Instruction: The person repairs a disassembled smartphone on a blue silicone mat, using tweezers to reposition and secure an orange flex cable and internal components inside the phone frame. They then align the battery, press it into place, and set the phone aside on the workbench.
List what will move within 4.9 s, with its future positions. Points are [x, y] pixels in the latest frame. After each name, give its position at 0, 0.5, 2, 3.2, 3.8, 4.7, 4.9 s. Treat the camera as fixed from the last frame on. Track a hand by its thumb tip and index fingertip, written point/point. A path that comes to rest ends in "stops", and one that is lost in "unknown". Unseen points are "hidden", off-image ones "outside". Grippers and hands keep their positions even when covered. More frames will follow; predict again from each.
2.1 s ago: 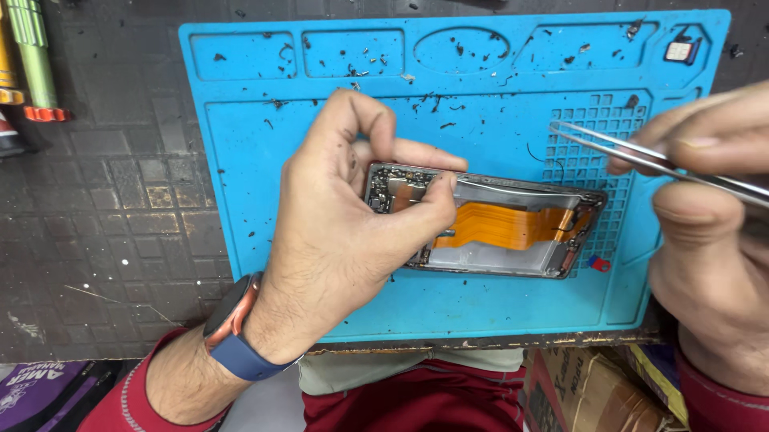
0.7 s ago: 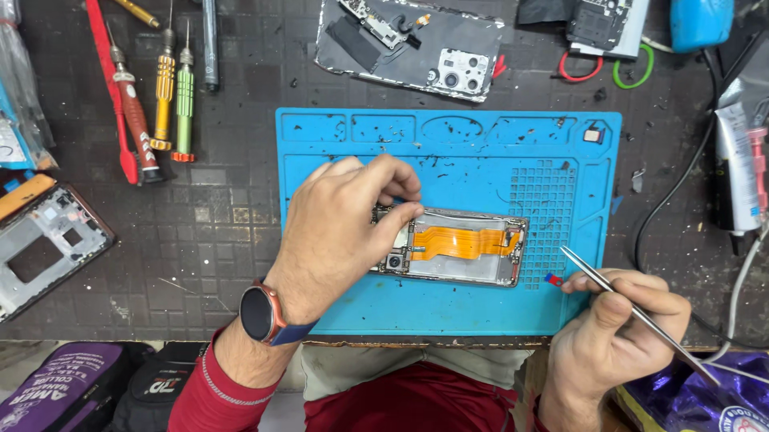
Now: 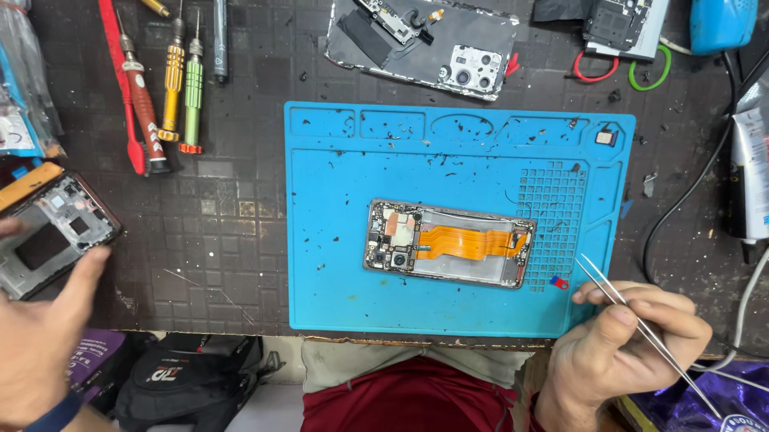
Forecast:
metal tweezers: [649, 335] [645, 338] [601, 359] [538, 338] [533, 351] [524, 362] [539, 346]
empty grey phone midframe: [50, 235] [61, 244] [387, 209] [392, 216] [391, 225] [398, 223] [398, 224]
left hand: [105, 252]/[24, 239] [98, 257]/[34, 230] [407, 197]/[432, 178] [434, 225]/[423, 190] [412, 197]/[425, 201] [439, 203]/[429, 208] [433, 203]/[429, 204]
right hand: [621, 308]/[637, 310] [616, 311]/[633, 313] [539, 317]/[589, 323] [477, 300]/[517, 300] [480, 308]/[524, 311] [463, 326]/[485, 309] [469, 317]/[497, 309]

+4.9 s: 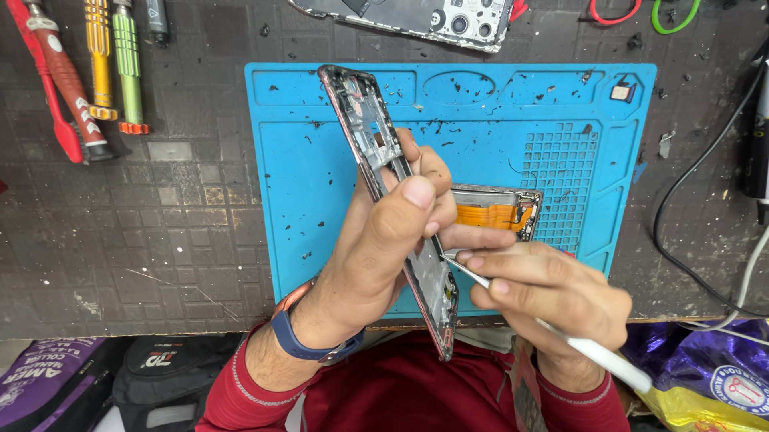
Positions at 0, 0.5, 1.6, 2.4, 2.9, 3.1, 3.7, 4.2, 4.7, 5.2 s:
metal tweezers: [543, 322] [552, 291] [681, 301] [630, 320] [629, 326] [635, 324] [674, 283] [607, 165] stops
empty grey phone midframe: [390, 206] [400, 208] [419, 213] [198, 125] stops
thin black strip: hidden hidden hidden [482, 233] [486, 252] [491, 255] [459, 244] [476, 236] [479, 232] [485, 231]
left hand: [428, 179]/[423, 178] [440, 195]/[426, 182] [449, 219]/[451, 151] [161, 156]/[62, 114] [482, 290]/[474, 217] [476, 271]/[469, 231] [451, 248]/[461, 228] [461, 244]/[469, 215] [460, 242]/[468, 216] [457, 243]/[459, 205]
right hand: [469, 294]/[498, 286] [490, 281]/[515, 267] [645, 281]/[653, 257] [561, 293]/[589, 287] [551, 305]/[583, 297] [559, 306]/[588, 294] [611, 275]/[611, 266] [512, 242]/[551, 213] [476, 247]/[494, 237] [522, 235]/[514, 229]

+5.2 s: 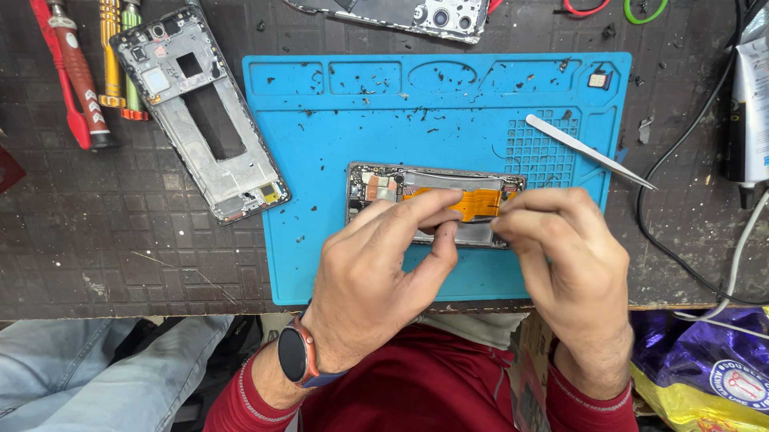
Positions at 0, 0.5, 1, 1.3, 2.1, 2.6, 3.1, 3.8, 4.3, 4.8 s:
thin black strip: [476, 221] [477, 229] [477, 225] [477, 234] [486, 227] [462, 213] [436, 179] stops
left hand: [448, 232]/[448, 193] [459, 240]/[470, 205] [457, 254]/[472, 223] [460, 247]/[467, 226] [449, 242]/[450, 207] [422, 219]/[428, 181] [409, 177]/[407, 157] [409, 179]/[410, 162] [415, 180]/[410, 169] [422, 177]/[414, 171]
right hand: [514, 227]/[505, 220] [483, 258]/[492, 215] [484, 241]/[484, 227] [488, 241]/[483, 222] [465, 235]/[477, 221] [454, 215]/[465, 205] [434, 189]/[450, 185] [431, 181]/[449, 188] [431, 184]/[447, 186] [450, 187]/[458, 181]

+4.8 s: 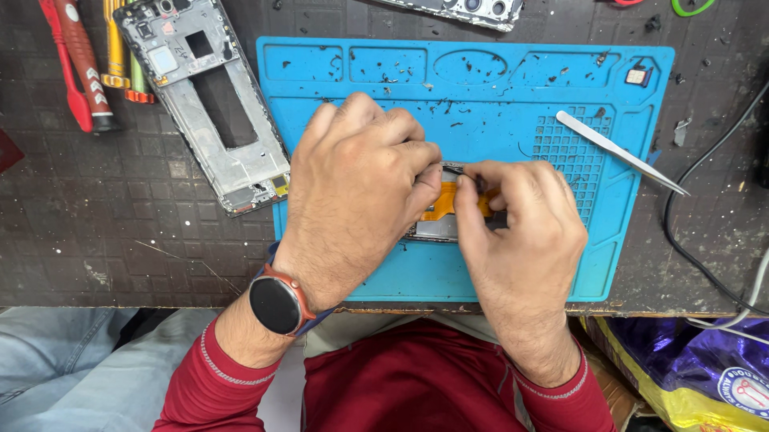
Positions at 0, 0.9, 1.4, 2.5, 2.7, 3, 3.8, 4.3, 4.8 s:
thin black strip: [454, 169] [453, 168] [461, 171] [485, 173] [484, 173] [492, 174] hidden hidden hidden
left hand: [437, 171]/[429, 165] [431, 170]/[420, 163] [448, 175]/[431, 176] [459, 178]/[456, 167] [463, 179]/[454, 165] [452, 170]/[456, 159] [467, 175]/[469, 166] [463, 168]/[468, 162] [476, 166]/[468, 160]
right hand: [465, 182]/[474, 177] [467, 178]/[480, 183] [466, 182]/[476, 178] [499, 185]/[504, 171] [501, 186]/[503, 172] [504, 187]/[509, 174] [505, 186]/[514, 177] [526, 184]/[536, 166] [511, 180]/[522, 167]

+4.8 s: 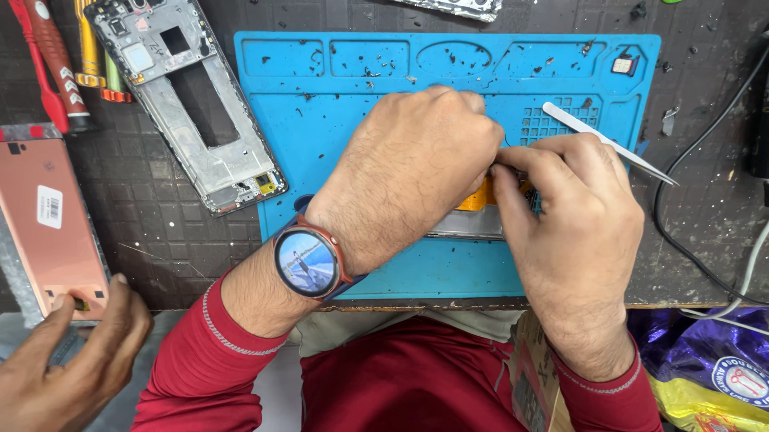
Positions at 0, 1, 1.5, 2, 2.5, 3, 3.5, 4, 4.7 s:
left hand: [467, 161]/[458, 155] [465, 159]/[455, 156] [426, 160]/[415, 157] [425, 159]/[414, 155] [416, 153]/[408, 149] [416, 157]/[405, 156] [397, 135]/[409, 116] stops
right hand: [501, 174]/[512, 160] [503, 176]/[523, 170] [503, 173]/[512, 163] [465, 173]/[474, 161] [462, 169]/[479, 171] [457, 168]/[477, 169] [433, 169]/[448, 159] [439, 169]/[443, 158] [477, 242]/[492, 163]

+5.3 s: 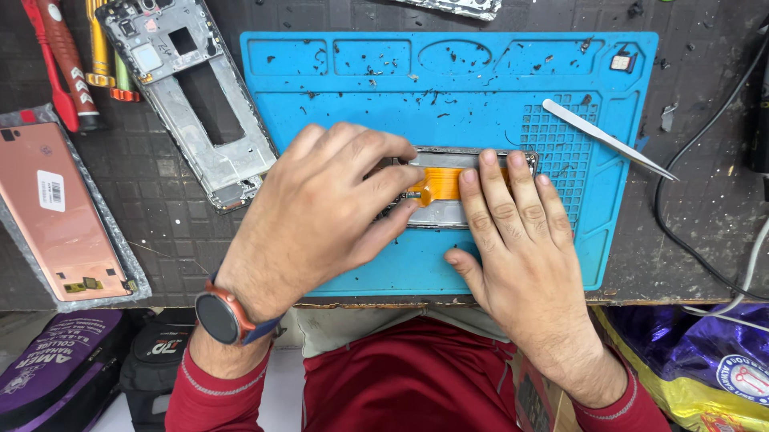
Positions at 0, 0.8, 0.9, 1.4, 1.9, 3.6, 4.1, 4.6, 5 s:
open smartphone with orange flex cable: [445, 190] [450, 190] [445, 192] [464, 145] [452, 137] [445, 145] [441, 142] [448, 146] [450, 147]
white phone battery: hidden hidden hidden hidden outside hidden hidden [732, 12] [573, 158]
left hand: [409, 206]/[409, 180] [400, 245]/[407, 170] [406, 248]/[409, 162] [447, 177]/[441, 108] [432, 136]/[465, 104] [413, 150]/[469, 70] [409, 139]/[465, 63] [412, 135]/[476, 73] [419, 128]/[482, 79]
right hand: [448, 254]/[470, 173] [486, 238]/[511, 145] [483, 241]/[508, 149] [460, 248]/[548, 165] [551, 229]/[617, 171] unknown

